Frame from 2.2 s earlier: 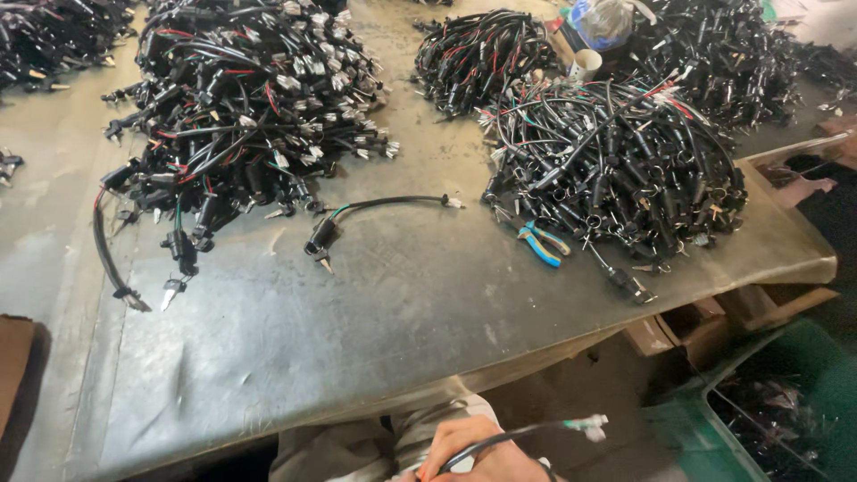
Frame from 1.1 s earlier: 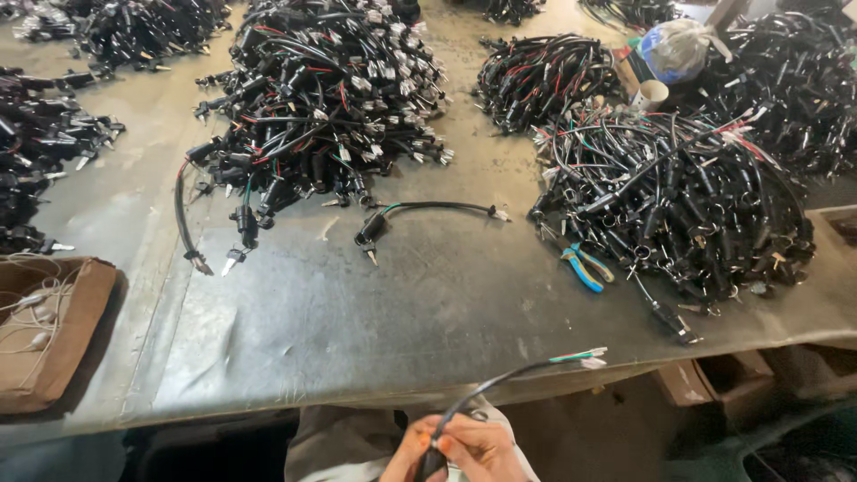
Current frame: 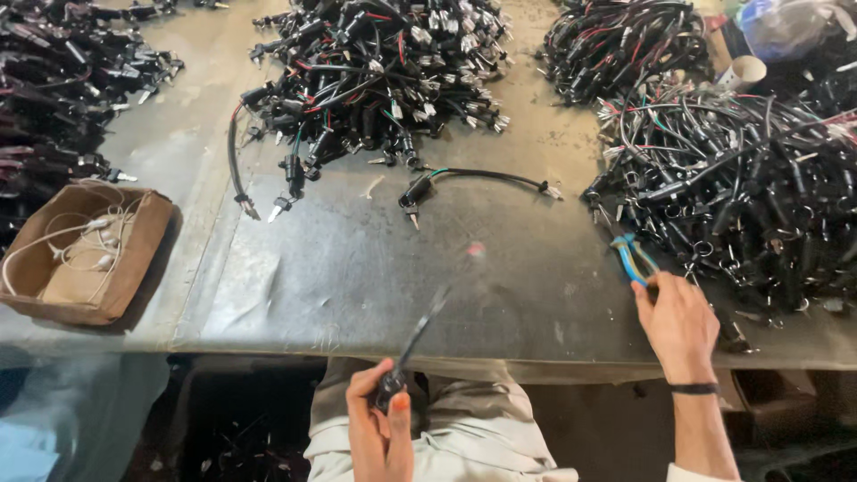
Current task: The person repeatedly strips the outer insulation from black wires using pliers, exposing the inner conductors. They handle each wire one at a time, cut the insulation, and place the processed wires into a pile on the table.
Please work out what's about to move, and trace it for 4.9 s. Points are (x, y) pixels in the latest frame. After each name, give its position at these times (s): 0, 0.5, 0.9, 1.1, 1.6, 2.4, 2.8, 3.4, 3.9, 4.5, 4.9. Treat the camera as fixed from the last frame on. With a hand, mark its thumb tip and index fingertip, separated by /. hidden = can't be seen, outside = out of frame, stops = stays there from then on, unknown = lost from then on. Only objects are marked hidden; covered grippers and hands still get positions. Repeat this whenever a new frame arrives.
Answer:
blue-handled pliers: (628, 250) (581, 328) (465, 420) (462, 418) (459, 427) (451, 431) (470, 442) (460, 456) (464, 459) (477, 469) (470, 443)
black wire with key switch: (420, 328) (419, 317) (447, 325) (449, 325) (457, 338) (467, 367) (482, 383) (451, 359) (457, 366) (490, 404) (432, 356)
left hand: (402, 396)/(386, 365) (404, 381)/(387, 356) (416, 384)/(406, 357) (414, 389)/(402, 363) (417, 402)/(409, 378) (420, 438)/(410, 418) (434, 459)/(427, 431) (421, 437)/(404, 413) (433, 451)/(415, 423) outside/(420, 471) (410, 440)/(389, 421)
right hand: (632, 281)/(652, 283) (588, 356)/(597, 353) (477, 456)/(464, 431) (490, 466)/(460, 429) (476, 471)/(458, 428) (468, 461)/(462, 431) (461, 449)/(458, 419) (458, 467)/(455, 441) (452, 469)/(448, 437) (458, 466)/(470, 457) (465, 458)/(469, 429)

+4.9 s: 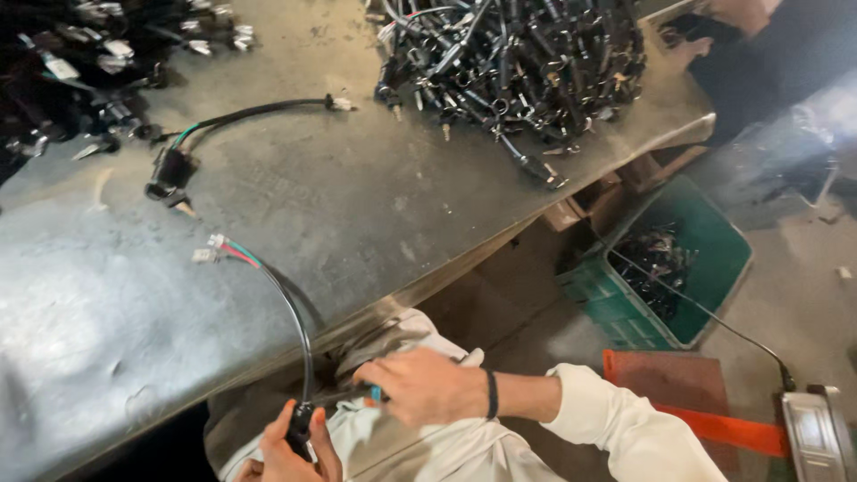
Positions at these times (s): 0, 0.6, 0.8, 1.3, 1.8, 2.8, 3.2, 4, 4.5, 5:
blue-handled pliers: (368, 392) (398, 173) stops
black wire with key switch: (238, 115) (238, 115) (241, 119) (177, 171) (335, 337) (303, 353) (423, 312) (435, 367) (440, 408) (371, 306)
left hand: (318, 419)/(286, 417) (302, 142)/(264, 77) (221, 150)/(198, 125) (174, 256)/(183, 258) (231, 425)/(243, 411) (215, 380)/(214, 325) (346, 378)/(319, 364) (357, 429)/(343, 406) (364, 440)/(350, 421) (344, 386)/(329, 357)
right hand: (369, 409)/(362, 380) (379, 237)/(398, 180) (382, 235)/(399, 189) (394, 233)/(408, 207) (409, 280)/(397, 272) (407, 349)/(426, 337) (363, 355)/(361, 339) (390, 415)/(364, 410) (389, 424)/(368, 417) (366, 383)/(353, 371)

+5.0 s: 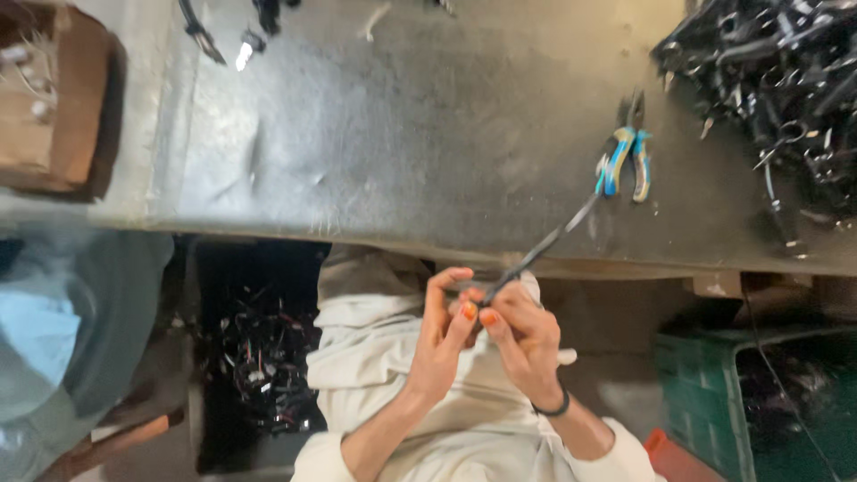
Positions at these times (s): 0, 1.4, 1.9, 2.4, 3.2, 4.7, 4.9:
blue-handled pliers: (628, 147) (630, 171) (480, 331) (486, 308) (479, 328) (482, 322) (550, 293)
black wire with key switch: (529, 260) (483, 238) (495, 246) (500, 257) (479, 226) (482, 228) (509, 200)
left hand: (467, 310)/(463, 278) (436, 293)/(414, 266) (444, 303)/(437, 279) (446, 319)/(438, 295) (445, 312)/(429, 289) (451, 315)/(434, 293) (491, 256)/(473, 230)
right hand: (487, 320)/(477, 303) (627, 194)/(655, 187) (489, 368)/(475, 317) (474, 318)/(474, 286) (469, 336)/(468, 307) (487, 341)/(480, 309) (546, 299)/(544, 271)

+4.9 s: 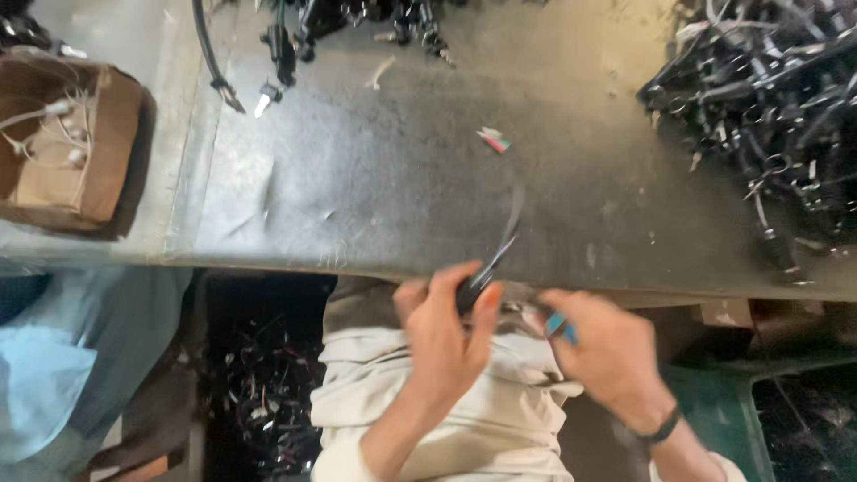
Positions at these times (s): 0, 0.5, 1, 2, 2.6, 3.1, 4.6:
blue-handled pliers: (554, 324) (652, 148) stops
black wire with key switch: (205, 43) (213, 50) (310, 81) (439, 223) (381, 262) (424, 300) (468, 364)
left hand: (494, 288)/(476, 264) outside (333, 116)/(336, 115) outside (448, 335)/(439, 335) (422, 277)/(429, 250) (471, 360)/(458, 344)
right hand: (551, 330)/(547, 303) (612, 219)/(643, 195) (615, 245)/(615, 243) (491, 303)/(477, 313) (458, 360)/(470, 361) (483, 363)/(490, 352) (499, 358)/(490, 344)

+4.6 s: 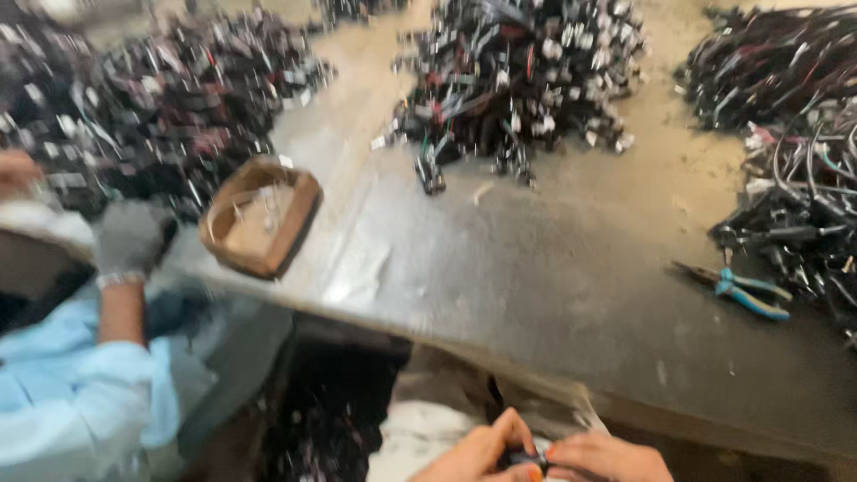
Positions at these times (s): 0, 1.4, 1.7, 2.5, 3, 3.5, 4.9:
blue-handled pliers: (732, 287) (732, 287) (732, 287) (722, 291) (695, 331) (589, 396) (581, 450)
black wire with key switch: (529, 462) (646, 430) (622, 427) (572, 354) (542, 340) (514, 294) (611, 392)
left hand: (532, 462)/(521, 443) (544, 434)/(566, 433) (544, 440)/(547, 402) (513, 412)/(505, 385) (510, 397)/(495, 373) (491, 341)/(475, 320) (545, 449)/(538, 428)
right hand: (562, 471)/(554, 453) (574, 451)/(573, 453) (559, 426)/(557, 417) (709, 315)/(754, 291) (700, 364)/(723, 361) (607, 410)/(581, 392) (580, 458)/(579, 430)

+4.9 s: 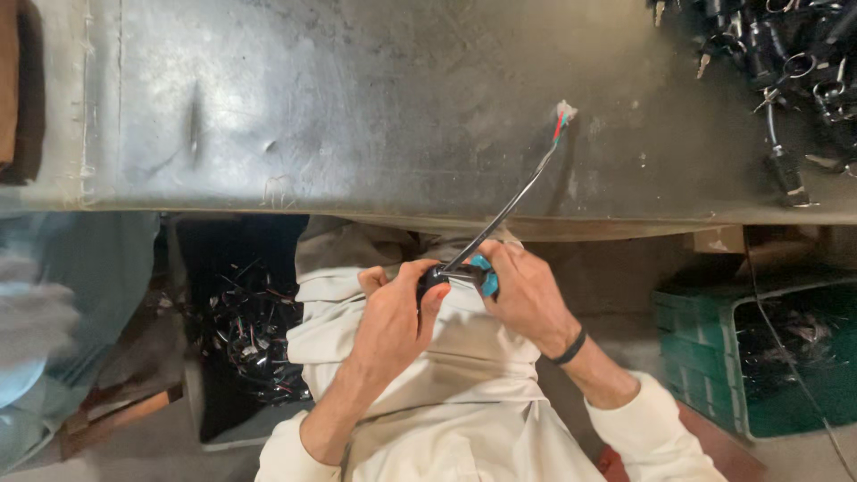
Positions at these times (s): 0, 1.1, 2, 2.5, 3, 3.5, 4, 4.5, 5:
blue-handled pliers: (479, 276) (464, 291) (529, 254) (641, 111) (644, 98) (667, 93) (667, 93) (667, 93) hidden
black wire with key switch: (506, 212) (489, 206) (474, 167) hidden hidden hidden hidden hidden hidden
left hand: (442, 287)/(433, 267) (435, 293)/(421, 264) (451, 244)/(432, 218) (503, 110)/(524, 33) (371, 45)/outside (358, 17)/outside (356, 17)/outside stops
right hand: (482, 279)/(478, 256) (452, 295)/(456, 275) (520, 255)/(528, 230) (612, 139)/(656, 106) (614, 125)/(639, 114) (683, 288)/(586, 269) outside outside outside

